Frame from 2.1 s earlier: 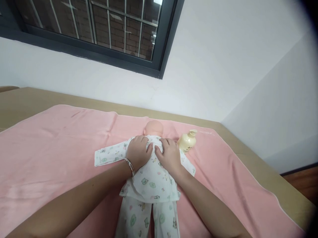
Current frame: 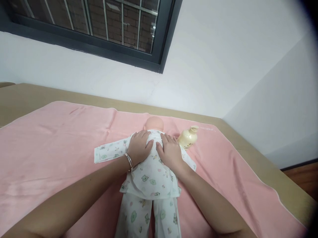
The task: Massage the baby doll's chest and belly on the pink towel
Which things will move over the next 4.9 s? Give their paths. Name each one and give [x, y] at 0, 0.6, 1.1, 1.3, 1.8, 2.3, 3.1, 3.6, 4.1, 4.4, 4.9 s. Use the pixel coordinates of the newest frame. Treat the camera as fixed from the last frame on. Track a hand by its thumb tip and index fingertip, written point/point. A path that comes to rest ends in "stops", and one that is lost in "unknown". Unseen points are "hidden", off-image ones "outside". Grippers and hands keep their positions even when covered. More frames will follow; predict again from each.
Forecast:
left hand: [151, 140]/[152, 133] [151, 140]/[151, 138] [152, 140]/[151, 140] [151, 140]/[149, 140] [151, 140]/[154, 138] [151, 140]/[153, 134] [151, 140]/[150, 138] [150, 140]/[150, 136] [150, 140]/[150, 136] [150, 140]/[150, 135] [151, 139]/[154, 133]

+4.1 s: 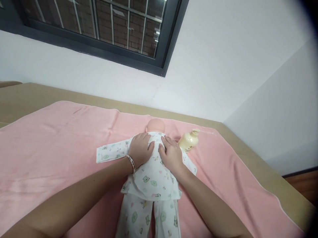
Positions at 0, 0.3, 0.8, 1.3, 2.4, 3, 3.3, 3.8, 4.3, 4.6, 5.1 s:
left hand: [152, 141]/[152, 138] [152, 141]/[151, 137] [153, 141]/[155, 135] [152, 141]/[154, 139] [152, 140]/[155, 134] [154, 142]/[160, 138] [154, 142]/[160, 139] [153, 141]/[156, 138] [153, 141]/[155, 139] [153, 140]/[154, 138] [153, 140]/[154, 136]

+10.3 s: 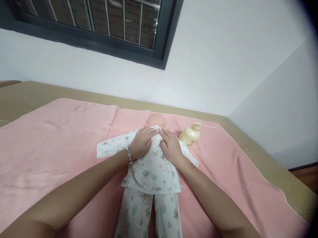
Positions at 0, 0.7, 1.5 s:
right hand: [163, 140]/[157, 130] [163, 139]/[159, 132] [157, 142]/[158, 127]

